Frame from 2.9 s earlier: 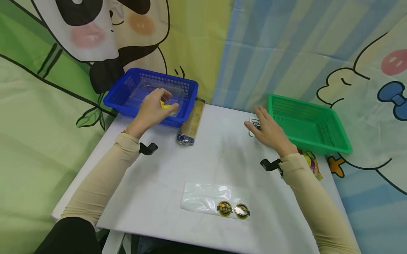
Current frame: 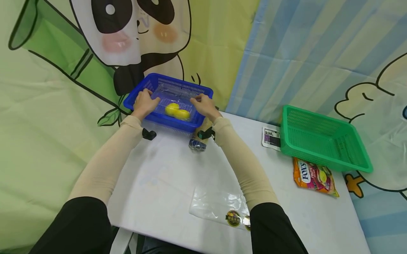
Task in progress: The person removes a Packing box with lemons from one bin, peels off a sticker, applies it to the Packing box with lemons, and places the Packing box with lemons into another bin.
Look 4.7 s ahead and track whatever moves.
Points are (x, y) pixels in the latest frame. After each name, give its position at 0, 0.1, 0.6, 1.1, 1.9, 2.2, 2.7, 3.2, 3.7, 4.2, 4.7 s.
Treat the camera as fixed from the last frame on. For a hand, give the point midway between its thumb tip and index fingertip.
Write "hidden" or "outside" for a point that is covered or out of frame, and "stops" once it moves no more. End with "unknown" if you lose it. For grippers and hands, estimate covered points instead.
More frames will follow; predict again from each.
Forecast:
right hand: (191, 98) (191, 98) (190, 99) (189, 99) (187, 103) (187, 103) (188, 107) (189, 108) (190, 105) (191, 100) (197, 93)

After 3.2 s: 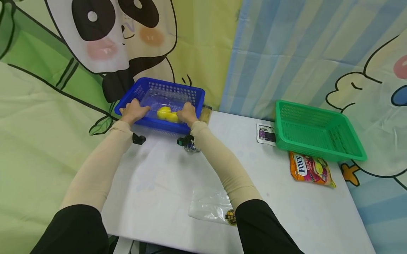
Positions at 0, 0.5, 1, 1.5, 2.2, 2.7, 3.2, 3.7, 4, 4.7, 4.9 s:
clear plastic box with lemons: (165, 105) (164, 103) (162, 99) (167, 96) (175, 96) (194, 100) (207, 104) (221, 112) (226, 116) (235, 122) (235, 123)
left hand: (141, 105) (141, 103) (139, 98) (142, 92) (149, 91) (168, 96) (180, 100) (192, 108) (196, 112) (204, 119) (205, 121)
right hand: (180, 110) (182, 106) (182, 102) (187, 95) (197, 93) (216, 98) (231, 105) (247, 114) (252, 120) (261, 127) (261, 129)

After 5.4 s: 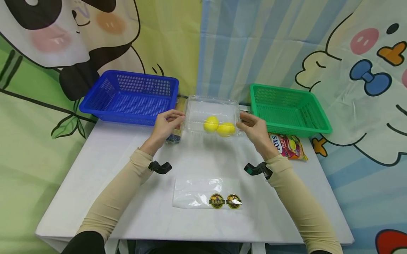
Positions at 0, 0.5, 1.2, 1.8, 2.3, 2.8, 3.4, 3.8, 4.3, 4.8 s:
clear plastic box with lemons: (212, 116) (211, 121) (211, 123) (211, 124) (212, 124) (211, 126) stops
left hand: (182, 116) (182, 121) (186, 124) (185, 125) (186, 126) (186, 127) (187, 128) (187, 129) (187, 129) (185, 140)
right hand: (238, 119) (236, 123) (234, 126) (234, 127) (235, 127) (234, 128) (234, 129) (234, 130) (233, 131) (240, 139)

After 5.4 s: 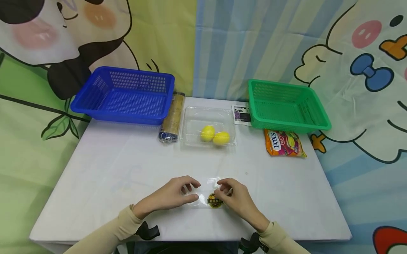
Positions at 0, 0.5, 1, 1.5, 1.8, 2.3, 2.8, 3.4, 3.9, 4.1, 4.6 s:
clear sticker backing sheet: (205, 193) (205, 193) (205, 188) (204, 177) (203, 176) (203, 175) (204, 164) (204, 165) stops
round gold and black sticker: (214, 200) (215, 200) (215, 195) (213, 184) (211, 183) (211, 178) (213, 168) stops
left hand: (198, 193) (197, 197) (194, 191) (199, 185) (199, 182) (199, 177) (200, 168) (202, 168) stops
right hand: (215, 189) (212, 194) (210, 193) (208, 182) (207, 182) (209, 180) (211, 171) (208, 171) stops

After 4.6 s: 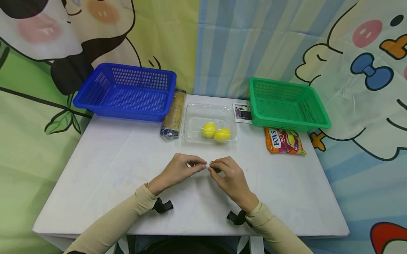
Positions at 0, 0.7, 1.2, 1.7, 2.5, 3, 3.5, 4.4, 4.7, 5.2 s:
clear sticker backing sheet: (206, 164) (207, 164) (207, 165) (207, 167) (207, 169) (206, 186) stops
round gold and black sticker: (215, 167) (215, 164) (216, 164) (217, 163) (224, 160) (223, 161) (216, 157) (212, 149) (211, 142) (212, 133)
left hand: (204, 167) (206, 167) (205, 167) (203, 167) (203, 172) (204, 173) (213, 157) (206, 151) (204, 143) (206, 134)
right hand: (208, 169) (211, 166) (213, 167) (220, 162) (228, 159) (227, 159) (218, 155) (214, 149) (220, 138) (219, 133)

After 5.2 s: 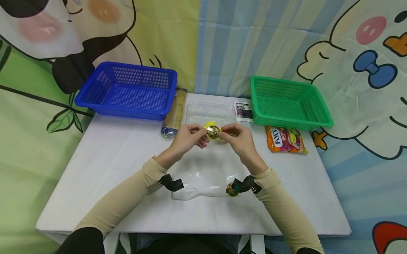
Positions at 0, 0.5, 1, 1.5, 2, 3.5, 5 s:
round gold and black sticker: (213, 132) (213, 127) (212, 122) (212, 116) (213, 114) (211, 117) (210, 117)
left hand: (207, 133) (204, 126) (203, 119) (203, 113) (205, 112) (204, 115) (201, 120)
right hand: (219, 131) (218, 127) (218, 122) (218, 115) (218, 112) (217, 115) (210, 119)

